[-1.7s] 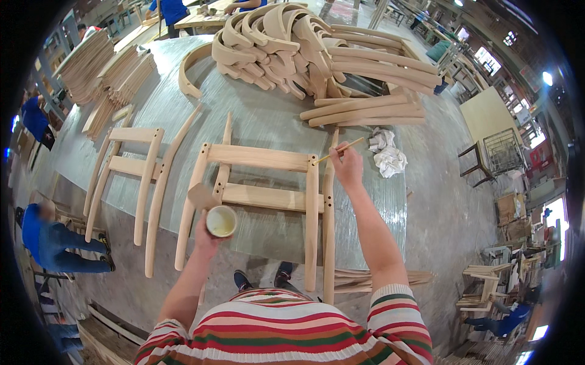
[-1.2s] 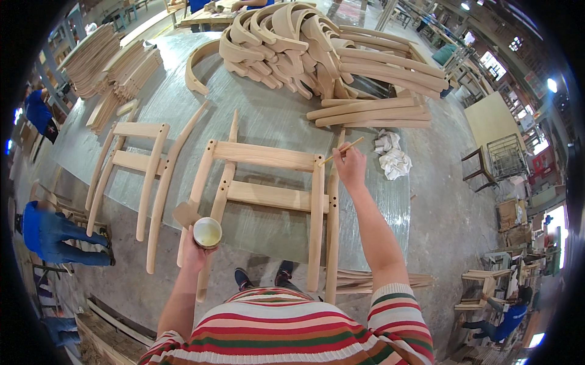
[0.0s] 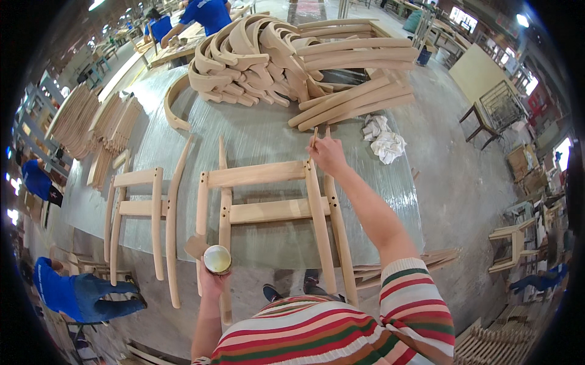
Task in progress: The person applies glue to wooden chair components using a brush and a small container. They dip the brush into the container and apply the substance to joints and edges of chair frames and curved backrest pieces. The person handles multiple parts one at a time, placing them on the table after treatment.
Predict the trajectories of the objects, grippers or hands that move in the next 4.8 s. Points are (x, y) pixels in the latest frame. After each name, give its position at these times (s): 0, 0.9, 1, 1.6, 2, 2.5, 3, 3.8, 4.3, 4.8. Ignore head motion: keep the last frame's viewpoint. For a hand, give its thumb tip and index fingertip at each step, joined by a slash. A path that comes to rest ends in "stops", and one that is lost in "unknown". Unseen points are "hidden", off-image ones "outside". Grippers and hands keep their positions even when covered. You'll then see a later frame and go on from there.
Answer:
small glue cup with flat tab: (217, 259) (232, 236) (242, 221) (275, 191) (282, 184) (313, 192) (281, 219) (217, 262) stops
thin glue brush: (314, 143) (315, 157) (327, 160) (343, 193) (341, 191) (354, 191) (371, 195) (365, 186) (357, 182) (341, 179)
left hand: (202, 257)/(215, 251) (212, 233)/(221, 227) (217, 219)/(225, 214) (238, 186)/(249, 168) (254, 180)/(267, 173) (290, 187)/(304, 186) (262, 213)/(277, 212) (203, 259)/(216, 254) stops
right hand: (308, 148)/(313, 147) (310, 162)/(313, 159) (310, 168)/(314, 166) (333, 188)/(330, 193) (343, 186)/(343, 188) (358, 186)/(357, 191) (365, 191)/(367, 193) (358, 185)/(361, 186) (349, 183)/(354, 182) (335, 186)/(338, 183)

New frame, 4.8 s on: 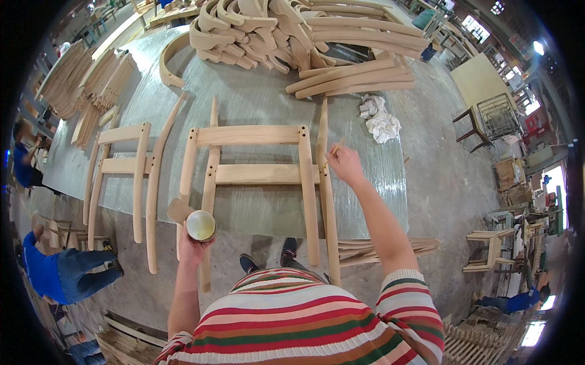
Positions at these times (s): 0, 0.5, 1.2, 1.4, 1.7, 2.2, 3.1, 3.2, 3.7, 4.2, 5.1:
small glue cup with flat tab: (200, 225) (201, 224) (199, 227) (202, 226) (201, 226) (202, 226) (212, 219) (231, 205) (375, 160) (391, 153) (391, 153)
thin glue brush: (335, 151) (361, 161) (327, 168) (327, 165) (340, 164) (358, 176) (355, 177) (356, 178) (403, 234) (399, 189) hidden
left hand: (184, 222)/(200, 217) (185, 221)/(201, 217) (183, 223)/(197, 218) (185, 222)/(199, 217) (185, 222)/(200, 217) (185, 220)/(201, 217) (195, 212)/(209, 208) (213, 199)/(226, 194) (366, 145)/(367, 150) (356, 141)/(358, 140) (161, 238)/(150, 231)
right hand: (328, 156)/(331, 154) (354, 156)/(355, 159) (327, 168)/(329, 166) (325, 166)/(330, 165) (332, 167)/(337, 166) (356, 171)/(356, 174) (359, 172)/(358, 175) (361, 175)/(360, 177) (408, 241)/(406, 237) (405, 209)/(402, 202) (336, 221)/(346, 211)

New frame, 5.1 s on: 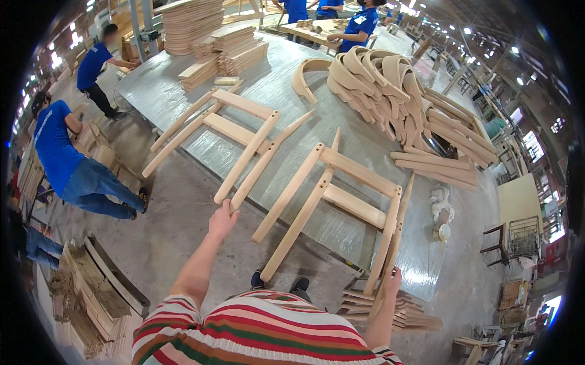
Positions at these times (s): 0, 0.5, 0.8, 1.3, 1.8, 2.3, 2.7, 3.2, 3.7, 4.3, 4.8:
wooden chair leg frame pair: (352, 194) (338, 191) (330, 186) (332, 187) (328, 186) (293, 169) (289, 166) stops
wooden chair leg frame pair: (235, 124) (228, 121) (229, 120) (224, 129) (208, 116) (199, 113) (203, 117) stops
curved wooden backrest: hidden hidden hidden hidden hidden hidden hidden hidden (370, 63) (363, 54) (371, 32)
left hand: (237, 213)/(228, 201) (230, 206)/(221, 191) (230, 203)/(220, 194) (229, 215)/(217, 208) (207, 196)/(197, 184) (193, 190)/(187, 177) (298, 232)/(303, 218) (375, 214)/(373, 206) (367, 92)/(358, 88) (358, 75)/(346, 71) (362, 60)/(354, 47)
right hand: (385, 270)/(394, 265) (363, 269)/(378, 261) (355, 267)/(371, 257) (354, 267)/(371, 256) (353, 269)/(369, 256) (314, 256)/(333, 243) (336, 281)/(338, 267) (391, 276)/(392, 270) (394, 268)/(390, 270) stops

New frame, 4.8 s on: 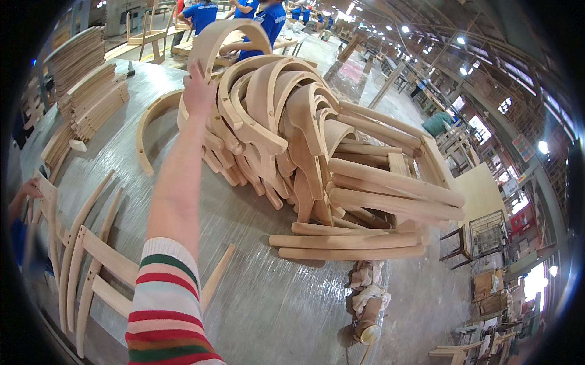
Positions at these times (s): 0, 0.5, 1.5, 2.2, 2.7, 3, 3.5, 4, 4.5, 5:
thin glue brush: (366, 353) (366, 353) (366, 353) (366, 353) (366, 353) (366, 353) (366, 353) (366, 353) (379, 350) (405, 360)
curved wooden backrest: (224, 26) (218, 54) (295, 347) (288, 357) (283, 356) (287, 349) (304, 353) stops
curved wooden backrest: hidden hidden (196, 93) (199, 85) (196, 29) (183, 64) (334, 321) (319, 329) (307, 329) (307, 329)
left hand: (210, 81)/(194, 62) (173, 177)/(168, 160) (215, 247)/(210, 231) (205, 119)/(185, 119) (190, 113)/(173, 107) (153, 167)/(152, 139) (225, 333)/(247, 305) (238, 338)/(259, 315) (245, 324)/(255, 304) (267, 119)/(257, 128)
right hand: outside outside/(313, 364) outside outside outside outside outside (366, 360)/(363, 359) (383, 353)/(380, 349) (396, 362)/(391, 360)

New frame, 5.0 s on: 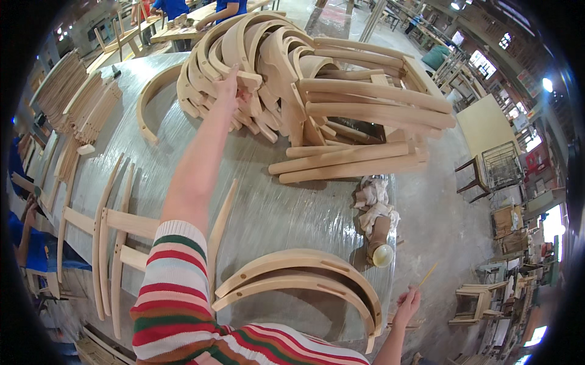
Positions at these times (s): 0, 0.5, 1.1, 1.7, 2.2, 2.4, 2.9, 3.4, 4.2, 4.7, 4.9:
small glue cup with flat tab: (381, 255) (381, 255) (381, 255) (381, 255) (381, 255) (381, 255) (381, 255) (381, 255) (380, 253) (414, 265) (396, 299)
thin glue brush: (420, 285) (406, 284) (418, 299) (405, 295) (436, 282) (442, 292) (431, 314) (427, 308) (419, 298) (455, 301) (451, 299)
curved wooden backrest: (270, 41) (270, 41) (280, 32) (302, 3) (277, 2) (346, 80) (347, 243) (345, 249) (323, 232) stops
left hand: (240, 65)/(235, 76) (254, 70)/(250, 79) (287, 59)/(261, 47) (281, 54)/(271, 30) (259, 84)/(252, 62) (253, 181)/(252, 161) (254, 253)/(269, 228) (257, 245)/(263, 232) (371, 235)/(365, 236) (391, 226)/(405, 231) (372, 246)/(389, 254)
right hand: (414, 289)/(409, 286) (401, 288)/(396, 286) (410, 303)/(405, 302) (398, 300)/(392, 299) (424, 285)/(419, 282) (433, 293)/(430, 287) (426, 313)/(421, 309) (420, 309)/(416, 305) (408, 311)/(409, 306) (453, 300)/(451, 297) (451, 292)/(449, 291)

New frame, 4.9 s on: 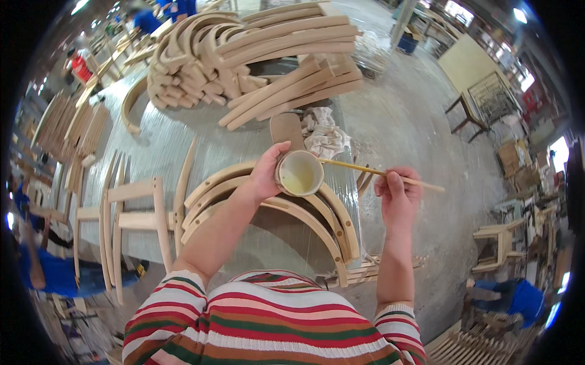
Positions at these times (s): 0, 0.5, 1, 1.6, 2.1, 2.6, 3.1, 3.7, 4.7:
small glue cup with flat tab: (299, 173) (234, 227) (176, 258) (154, 252) (151, 239) (176, 217) (185, 242) (181, 251) (159, 243)
thin glue brush: (382, 173) (299, 222) (229, 232) (212, 228) (207, 213) (223, 202) (223, 157) (215, 154) (191, 210)
left hand: (285, 141)/(311, 150) (229, 178)/(247, 183) (167, 219)/(184, 210) (146, 229)/(157, 219) (139, 222)/(151, 213) (164, 205)/(174, 198) (171, 236)/(180, 229) (167, 248)/(175, 239) (143, 227)/(152, 213)
right hand: (391, 173)/(389, 173) (291, 223)/(289, 220) (218, 237)/(223, 237) (213, 229)/(213, 225) (214, 207)/(212, 206) (229, 192)/(231, 201) (217, 157)/(223, 158) (210, 156)/(215, 159) (183, 213)/(187, 215)

